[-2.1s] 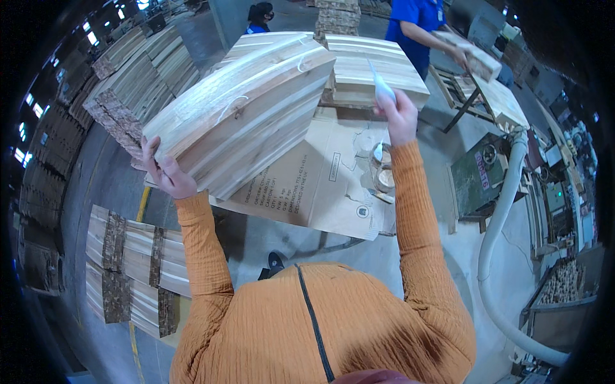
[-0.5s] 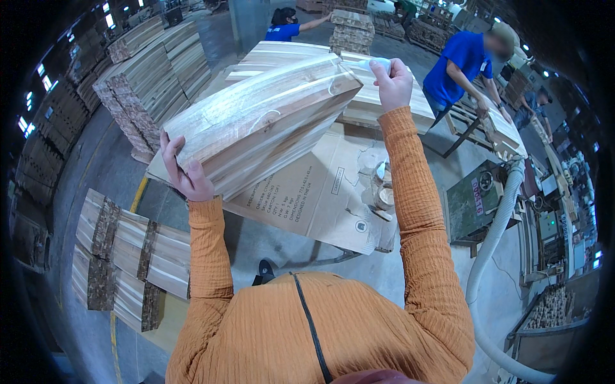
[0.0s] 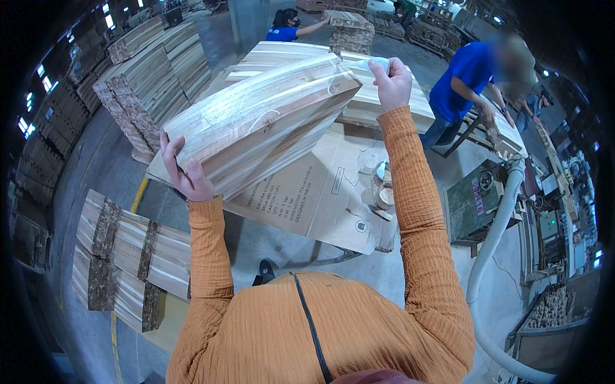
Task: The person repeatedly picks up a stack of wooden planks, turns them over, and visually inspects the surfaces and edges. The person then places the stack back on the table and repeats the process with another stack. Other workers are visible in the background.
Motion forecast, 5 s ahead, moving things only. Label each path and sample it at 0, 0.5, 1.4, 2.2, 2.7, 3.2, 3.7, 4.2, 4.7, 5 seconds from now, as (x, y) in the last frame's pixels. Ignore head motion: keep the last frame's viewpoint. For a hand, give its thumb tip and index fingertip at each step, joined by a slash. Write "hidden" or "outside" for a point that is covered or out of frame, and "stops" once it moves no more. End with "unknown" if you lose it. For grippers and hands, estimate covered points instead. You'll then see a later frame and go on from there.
white glue bottle with long nozzle: (380, 64) (380, 64) (384, 67) (377, 89) (376, 88) (376, 88) (376, 88) (377, 88) (364, 83) (360, 80)
right hand: (371, 60)/(376, 70) (370, 60)/(377, 71) (378, 64)/(381, 73) (379, 84)/(379, 88) (377, 82)/(378, 89) (376, 82)/(377, 89) (377, 82)/(379, 89) (377, 82)/(378, 89) (363, 77)/(365, 84) (358, 74)/(362, 84)

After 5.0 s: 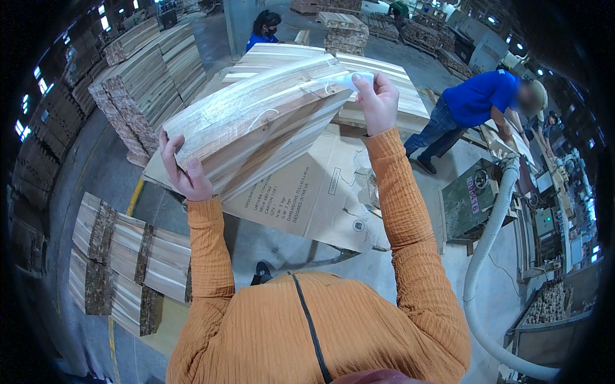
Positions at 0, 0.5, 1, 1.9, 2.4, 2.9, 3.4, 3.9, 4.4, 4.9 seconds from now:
white glue bottle with long nozzle: (357, 81) (357, 84) (369, 100) (359, 88) (318, 75) (321, 76) (320, 80) (356, 84) (350, 86) (348, 86)
left hand: (191, 157)/(179, 136) (193, 158)/(181, 137) (199, 170)/(185, 146) (187, 147)/(177, 130) stops
right hand: (356, 75)/(359, 85) (355, 79)/(358, 85) (381, 103)/(372, 102) (372, 91)/(360, 93) (324, 76)/(322, 77) (329, 75)/(324, 76) (331, 78)/(325, 78) (361, 83)/(358, 84) (354, 83)/(352, 85) (353, 81)/(351, 83)

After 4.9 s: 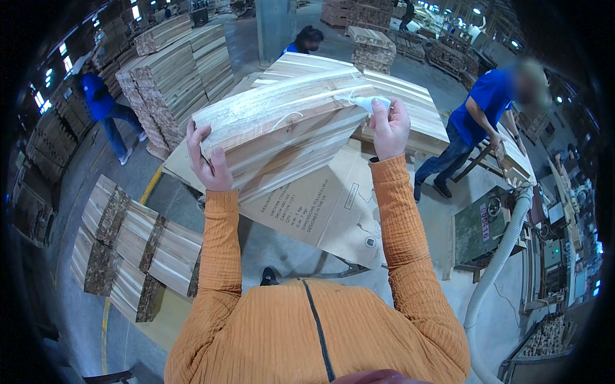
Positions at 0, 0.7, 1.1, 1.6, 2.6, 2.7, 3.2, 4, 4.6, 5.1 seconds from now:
white glue bottle with long nozzle: (374, 104) (374, 105) (374, 103) (375, 103) (356, 210) (350, 215) stops
left hand: (215, 146)/(207, 126) (217, 146)/(206, 127) (217, 146)/(206, 126) (216, 146)/(206, 126) (213, 140)/(205, 122) (212, 141)/(204, 123) (202, 140)/(198, 122) (214, 135)/(208, 117) stops
right hand: (378, 100)/(376, 102) (377, 100)/(377, 102) (378, 100)/(376, 101) (378, 100)/(376, 101) (355, 213)/(357, 211) (349, 221)/(354, 218) (376, 217)/(378, 213) (408, 181)/(410, 179) (334, 88)/(333, 88) (357, 98)/(337, 89)

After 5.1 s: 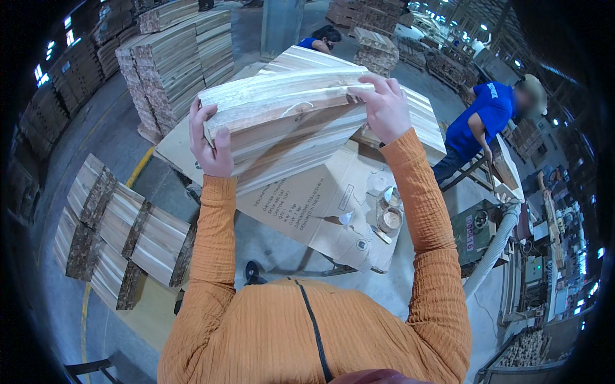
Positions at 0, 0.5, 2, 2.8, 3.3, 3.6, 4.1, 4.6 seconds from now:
left hand: (223, 126)/(213, 107) (222, 126)/(212, 108) (221, 134)/(211, 112) (222, 138)/(212, 115) (228, 141)/(215, 117) (228, 139)/(216, 115) (228, 139)/(215, 115) (227, 134)/(215, 112)
right hand: (369, 102)/(351, 90) (364, 108)/(347, 96) (392, 221)/(394, 220) (388, 120)/(387, 121) (379, 117)/(374, 108) (384, 128)/(375, 107) (382, 127)/(375, 104) (363, 115)/(367, 102)

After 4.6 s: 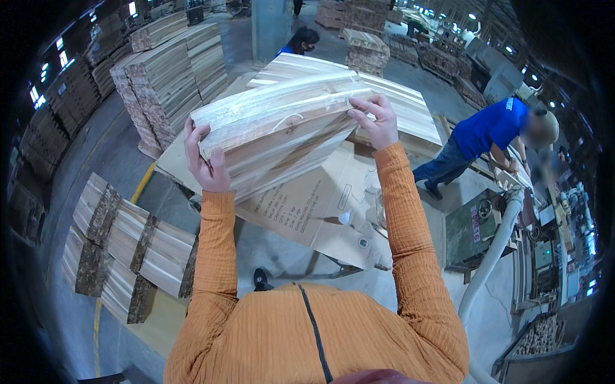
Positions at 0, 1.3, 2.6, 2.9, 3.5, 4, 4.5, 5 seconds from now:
white glue bottle with long nozzle: (344, 218) (344, 218) (344, 218) (344, 218) (367, 189) (404, 113) (392, 104) (388, 102)
left hand: (217, 146)/(205, 126) (217, 140)/(206, 122) (215, 137)/(204, 120) (203, 134)/(198, 117) (204, 135)/(198, 118) (210, 136)/(201, 119) stops
right hand: (350, 115)/(352, 102) (315, 125)/(294, 115) (382, 198)/(380, 199) (348, 238)/(359, 222) (361, 189)/(362, 183) (405, 117)/(404, 113) (394, 102)/(393, 103) (391, 99)/(392, 102)

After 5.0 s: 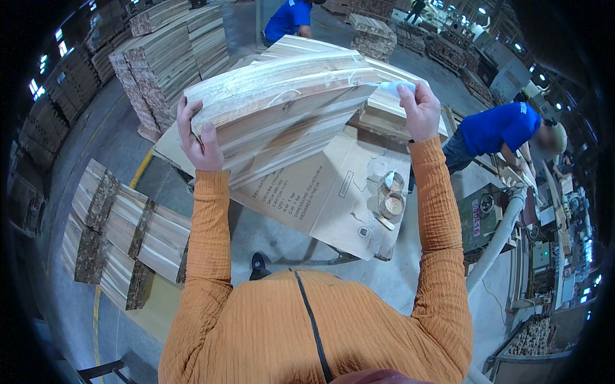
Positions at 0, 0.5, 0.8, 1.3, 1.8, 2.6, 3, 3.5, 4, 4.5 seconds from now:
white glue bottle with long nozzle: (399, 89) (398, 89) (399, 88) (363, 93) (338, 94) stops
right hand: (401, 86)/(401, 90) (401, 85)/(401, 89) (401, 85)/(401, 87) (368, 92)/(364, 92) (342, 92)/(342, 92) (344, 90)/(343, 91) (344, 89)/(344, 92) (344, 90)/(344, 92) (346, 90)/(345, 89) (342, 92)/(340, 92)

